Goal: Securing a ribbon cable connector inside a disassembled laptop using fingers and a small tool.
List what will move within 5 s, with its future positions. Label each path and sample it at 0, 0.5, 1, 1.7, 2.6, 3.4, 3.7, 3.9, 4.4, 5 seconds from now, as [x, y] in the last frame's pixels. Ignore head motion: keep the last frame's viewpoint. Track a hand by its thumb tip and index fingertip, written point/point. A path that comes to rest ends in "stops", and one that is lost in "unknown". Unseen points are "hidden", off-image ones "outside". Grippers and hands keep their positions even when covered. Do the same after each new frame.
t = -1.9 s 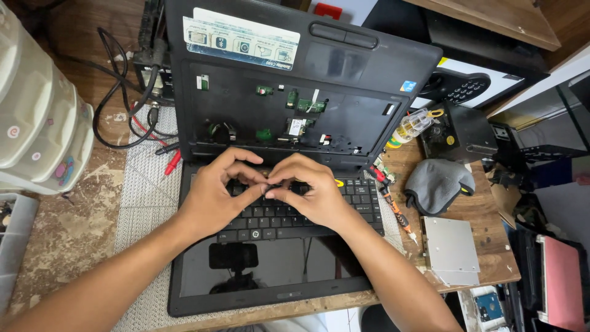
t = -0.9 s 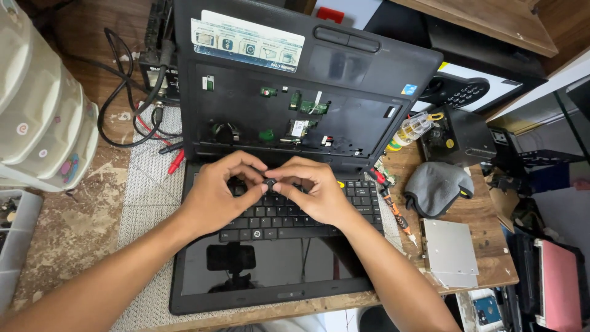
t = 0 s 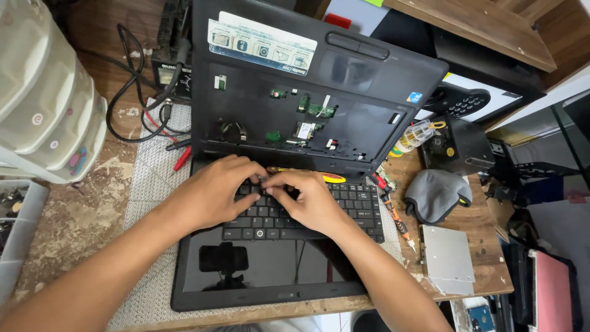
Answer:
small yellow-handled brush: [324, 177] [324, 177] [324, 177] [324, 177] [306, 177] [323, 188] [325, 193] [313, 192] [300, 192] [299, 191]
left hand: [254, 197]/[264, 180] [252, 199]/[261, 182] [252, 199]/[260, 182] [252, 198]/[261, 181] [269, 193]/[265, 183] [272, 201]/[269, 195] [271, 192]/[265, 190] [274, 181]/[265, 189] [270, 185]/[269, 182] [269, 181]/[264, 189]
right hand: [268, 190]/[261, 186] [281, 191]/[271, 194] [279, 198]/[270, 198] [275, 195]/[267, 198] [311, 186]/[302, 181] [327, 188]/[321, 186] [329, 194]/[322, 192] [316, 192]/[309, 193] [304, 193]/[300, 197] [303, 191]/[302, 200]

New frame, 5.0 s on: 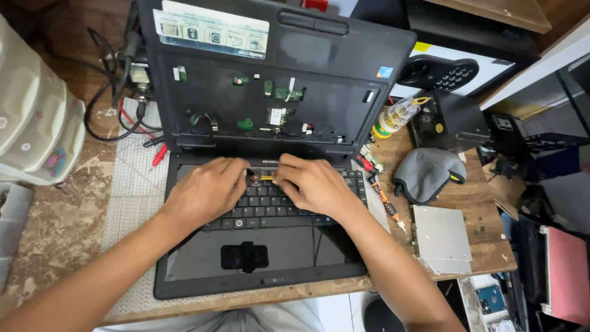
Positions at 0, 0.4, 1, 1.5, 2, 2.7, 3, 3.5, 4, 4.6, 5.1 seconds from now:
small black keycap: hidden hidden [269, 159] [266, 164] [268, 165] [269, 166] [261, 158] [266, 163] [266, 157] [274, 168] [254, 173]
small yellow-handled brush: [273, 178] [276, 187] [293, 163] [293, 174] [295, 172] [295, 172] [296, 174] [299, 172] [290, 163] [302, 164] [311, 164]
left hand: [244, 170]/[240, 178] [243, 175]/[240, 182] [264, 164]/[272, 160] [267, 168]/[257, 158] [268, 171]/[262, 137] [269, 174]/[259, 136] [265, 168]/[258, 138] [271, 171]/[266, 148] [263, 164]/[262, 148] [272, 179]/[270, 163] [241, 170]/[249, 166]
right hand: [280, 178]/[279, 187] [282, 185]/[284, 191] [300, 166]/[302, 172] [285, 167]/[287, 173] [284, 163]/[285, 167] [283, 166]/[284, 170] [286, 169]/[288, 174] [285, 166]/[288, 169] [289, 163]/[289, 168] [277, 175]/[273, 160] [269, 177]/[260, 177]

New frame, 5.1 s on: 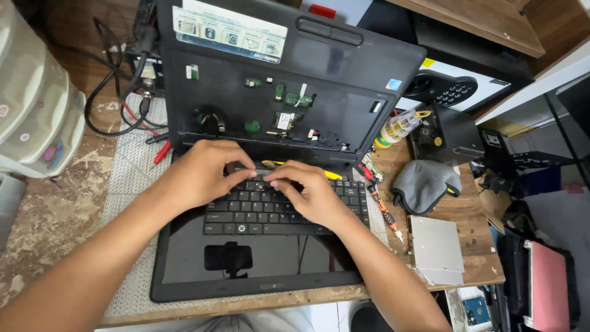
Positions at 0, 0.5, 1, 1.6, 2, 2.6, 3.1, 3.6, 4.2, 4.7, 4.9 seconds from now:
small yellow-handled brush: [306, 169] [306, 169] [306, 169] [306, 169] [306, 169] [306, 169] [306, 169] [284, 165] [294, 169] [300, 180] [299, 180]
left hand: [247, 171]/[254, 169] [244, 182]/[245, 178] [241, 180]/[242, 179] [241, 180]/[244, 178] [242, 181]/[244, 180] [248, 181]/[251, 180] [256, 188]/[257, 183] [265, 189]/[265, 185] [264, 189]/[267, 185] [266, 194]/[268, 183] [263, 194]/[266, 180]
right hand: [274, 180]/[266, 180] [263, 185]/[255, 183] [277, 189]/[265, 192] [277, 195]/[262, 191] [278, 196]/[263, 195] [292, 190]/[267, 187] [285, 191]/[271, 191] [301, 175]/[297, 173] [315, 179]/[315, 170] [325, 193]/[319, 189] [323, 193]/[316, 187]

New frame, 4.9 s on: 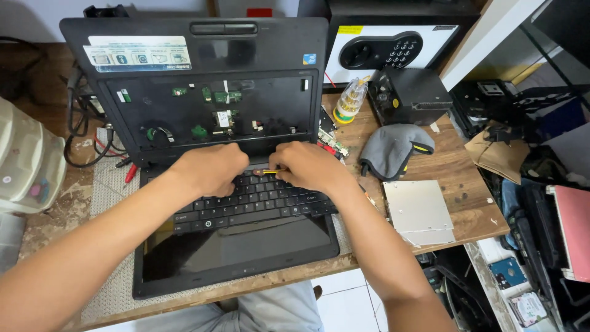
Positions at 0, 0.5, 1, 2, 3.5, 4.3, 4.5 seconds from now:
small yellow-handled brush: [276, 172] [275, 172] [275, 172] [277, 171] [261, 186] [256, 167] [258, 166]
left hand: [228, 188]/[230, 175] [229, 190]/[232, 176] [224, 187]/[228, 178] [234, 187]/[234, 186] [206, 170]/[219, 162] [212, 168]/[222, 154] [217, 168]/[219, 149]
right hand: [281, 175]/[276, 172] [278, 177]/[273, 172] [279, 179]/[275, 175] [279, 178]/[275, 177] [244, 178]/[245, 185] [240, 160]/[235, 168] [236, 160]/[230, 166]

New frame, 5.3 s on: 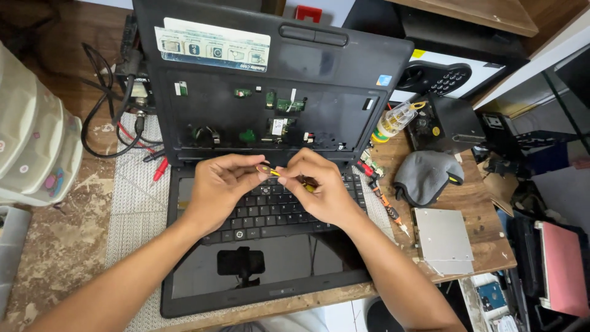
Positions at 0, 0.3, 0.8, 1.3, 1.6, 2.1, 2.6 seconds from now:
small yellow-handled brush: [293, 180] [283, 161] [275, 174] [287, 160] [286, 162] [283, 169] [291, 181]
left hand: [267, 178]/[263, 158] [263, 175]/[258, 157] [261, 179]/[256, 145] [262, 180]/[257, 149] [268, 182]/[263, 154] [267, 178]/[264, 155] [271, 179]/[269, 162]
right hand: [282, 176]/[279, 179] [292, 168]/[285, 171] [283, 176]/[279, 187] [295, 165]/[293, 172] [293, 164]/[289, 172] [288, 171]/[285, 179] [279, 176]/[277, 179]

